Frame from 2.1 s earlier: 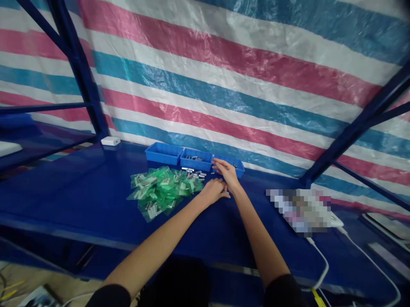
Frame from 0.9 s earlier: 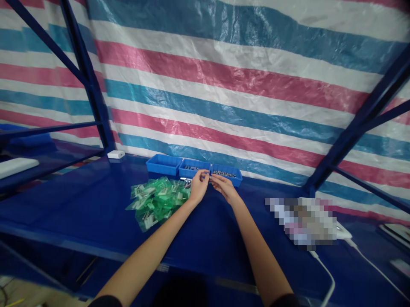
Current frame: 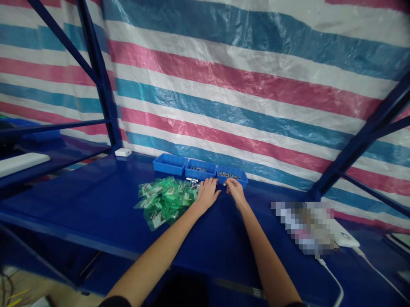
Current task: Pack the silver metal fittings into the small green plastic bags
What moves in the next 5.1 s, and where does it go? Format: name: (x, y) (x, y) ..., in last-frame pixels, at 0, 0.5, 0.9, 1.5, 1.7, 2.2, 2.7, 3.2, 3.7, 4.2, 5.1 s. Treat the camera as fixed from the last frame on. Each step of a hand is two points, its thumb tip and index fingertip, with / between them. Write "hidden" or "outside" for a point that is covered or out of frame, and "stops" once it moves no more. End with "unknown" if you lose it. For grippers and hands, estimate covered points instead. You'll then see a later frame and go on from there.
left hand: (220, 189)/(219, 181) (228, 198)/(228, 196) (230, 204)/(234, 197) (226, 192)/(226, 192) (217, 176)/(220, 181) (212, 172)/(209, 173) (217, 186)/(218, 181) (217, 190)/(218, 190) (213, 182)/(213, 181) (219, 174)/(215, 182) (218, 175)/(216, 181)
right hand: (225, 180)/(225, 181) (225, 177)/(224, 178) (225, 175)/(224, 176) (223, 172)/(221, 168) (227, 175)/(224, 174) (215, 181)/(213, 179) (220, 175)/(220, 176) (221, 185)/(215, 181) (219, 190)/(215, 185) (219, 176)/(219, 172) (218, 176)/(215, 177)

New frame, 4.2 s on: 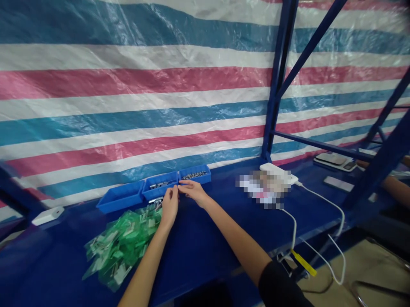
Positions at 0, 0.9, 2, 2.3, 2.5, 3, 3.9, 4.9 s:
silver metal fitting: hidden hidden (171, 202) (178, 196) (175, 193) (175, 190) hidden hidden
left hand: (176, 186)/(178, 194) (176, 187)/(179, 193) (172, 204)/(172, 199) (170, 199)/(170, 195) (171, 188)/(172, 196) (178, 188)/(181, 199) (178, 207)/(183, 200) (172, 188)/(165, 186)
right hand: (177, 187)/(178, 183) (176, 188)/(176, 190) (175, 208)/(173, 206) (178, 196)/(178, 196) (174, 194)/(173, 191) (175, 188)/(175, 188) (180, 188)/(181, 187) (171, 193)/(170, 191)

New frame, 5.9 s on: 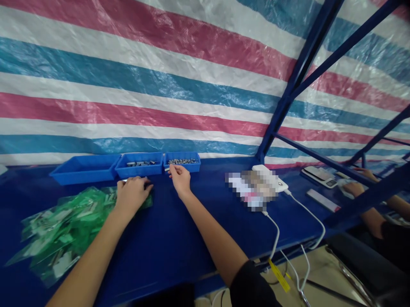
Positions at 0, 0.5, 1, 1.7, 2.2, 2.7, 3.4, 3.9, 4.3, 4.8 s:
silver metal fitting: hidden hidden hidden hidden hidden hidden (157, 174) (154, 173) (158, 175) (169, 175)
left hand: (151, 185)/(150, 184) (162, 191)/(155, 191) (158, 179)/(158, 173) (154, 170)/(156, 173) (157, 187)/(158, 185) (168, 195)/(167, 194) (156, 173)/(161, 175) (152, 170)/(150, 170) (150, 173)/(152, 172) (155, 184)/(154, 180)
right hand: (171, 165)/(169, 168) (155, 168)/(156, 160) (154, 176)/(153, 179) (155, 172)/(152, 174) (164, 169)/(165, 175) (162, 175)/(163, 175) (158, 174)/(155, 172) (155, 176)/(155, 170) (160, 174)/(159, 174) (169, 170)/(170, 173)

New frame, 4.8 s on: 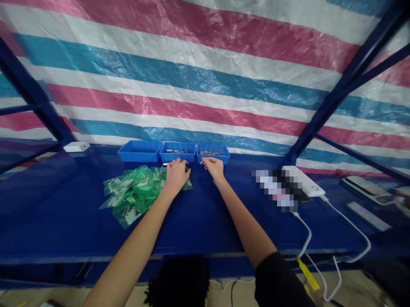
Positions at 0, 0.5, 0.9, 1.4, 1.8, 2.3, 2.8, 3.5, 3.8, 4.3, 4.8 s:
left hand: (189, 168)/(188, 165) (193, 168)/(191, 166) (173, 148)/(177, 151) (192, 155)/(189, 168) (189, 157)/(186, 156) (186, 166)/(188, 159) (202, 184)/(202, 180) (187, 173)/(186, 174) (191, 167)/(187, 173) (196, 157)/(191, 169) (192, 154)/(191, 162)
right hand: (203, 158)/(202, 160) (200, 157)/(198, 156) (197, 157)/(195, 153) (191, 159)/(189, 156) (188, 165)/(188, 161) (188, 165)/(192, 166) (199, 157)/(198, 158) (190, 182)/(191, 178) (191, 177)/(192, 175) (191, 163)/(191, 161) (193, 159)/(191, 157)

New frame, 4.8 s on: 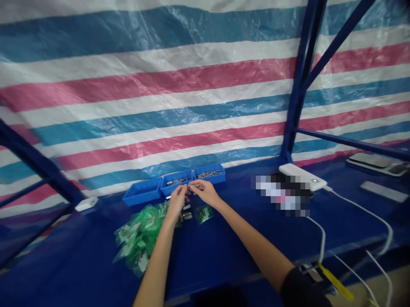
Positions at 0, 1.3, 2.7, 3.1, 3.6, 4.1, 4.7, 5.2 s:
left hand: (188, 183)/(190, 189) (185, 186)/(185, 186) (191, 208)/(192, 205) (189, 194)/(189, 192) (188, 186)/(188, 186) (182, 189)/(180, 187) (176, 193)/(174, 183) (180, 194)/(179, 184)
right hand: (190, 187)/(188, 185) (185, 189)/(183, 192) (194, 188)/(197, 192) (190, 185)/(189, 180) (185, 193)/(184, 195) (191, 185)/(192, 188) (202, 183)/(199, 179) (205, 185)/(202, 178)

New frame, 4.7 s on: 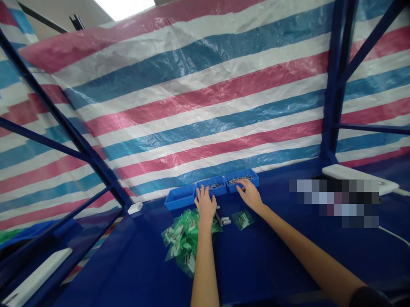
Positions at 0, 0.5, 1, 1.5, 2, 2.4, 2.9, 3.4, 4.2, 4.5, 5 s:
silver metal fitting: (225, 219) (225, 219) (225, 219) (227, 208) (227, 199) (228, 196) (225, 192) (223, 191) (231, 189) hidden hidden
silver metal fitting: (227, 223) (227, 223) (227, 223) (227, 223) (227, 223) (227, 223) (227, 223) (227, 223) (238, 208) (236, 203) (231, 204)
left hand: (212, 197)/(209, 187) (216, 197)/(214, 188) (208, 194)/(207, 188) (209, 191)/(211, 189) (221, 190)/(221, 198) (224, 189)/(228, 196) (225, 188)/(230, 193) (221, 186)/(225, 193) (227, 211)/(225, 209) (227, 201)/(226, 203) (230, 202)/(229, 205)
right hand: (237, 186)/(233, 182) (239, 189)/(235, 182) (227, 209)/(224, 195) (225, 211)/(225, 207) (225, 201)/(224, 199) (225, 197)/(225, 193) (225, 192)/(225, 189) (226, 193)/(223, 191) (231, 190)/(230, 191) (233, 191)/(230, 190) (235, 202)/(235, 200)

